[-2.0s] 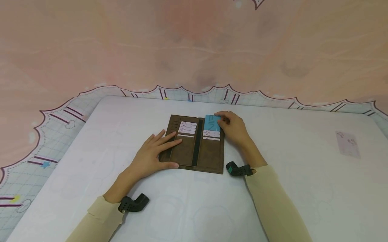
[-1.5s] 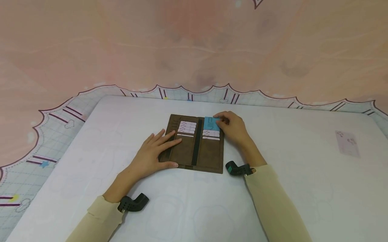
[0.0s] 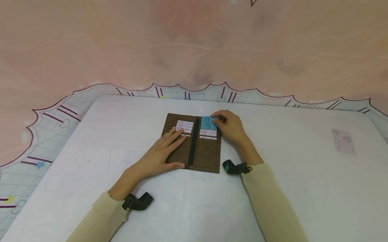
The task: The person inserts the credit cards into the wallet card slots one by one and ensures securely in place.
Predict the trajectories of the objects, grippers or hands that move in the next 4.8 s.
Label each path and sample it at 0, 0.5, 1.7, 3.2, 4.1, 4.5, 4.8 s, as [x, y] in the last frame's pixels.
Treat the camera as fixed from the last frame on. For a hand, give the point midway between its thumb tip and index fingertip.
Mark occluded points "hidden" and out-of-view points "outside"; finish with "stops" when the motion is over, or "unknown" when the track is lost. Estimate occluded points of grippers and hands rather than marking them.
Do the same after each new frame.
right hand: [209, 118] [209, 119] [206, 122] [207, 123] [207, 123] [207, 123] [217, 118]

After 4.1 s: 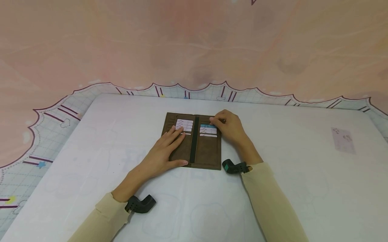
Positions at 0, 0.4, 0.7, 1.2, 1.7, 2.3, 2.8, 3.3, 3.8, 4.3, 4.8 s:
right hand: [207, 122] [207, 122] [217, 118] [286, 114] [345, 126] [344, 138] [338, 137] [338, 135] [338, 135] [341, 136] [338, 135]

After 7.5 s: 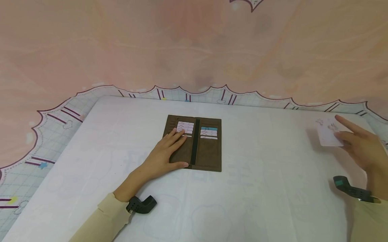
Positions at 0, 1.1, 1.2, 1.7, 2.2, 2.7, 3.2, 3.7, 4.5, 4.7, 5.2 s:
pale pink card with handwriting: hidden [305, 121] [297, 119] [269, 114] [243, 109] [225, 109] [216, 111] [215, 113] [211, 115] stops

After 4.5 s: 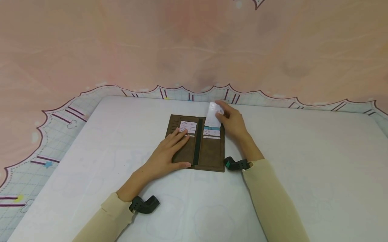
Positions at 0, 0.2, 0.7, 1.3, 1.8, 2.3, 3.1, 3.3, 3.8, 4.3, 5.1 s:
right hand: [212, 107] [211, 107] [210, 108] [210, 110] [209, 113] [209, 115] stops

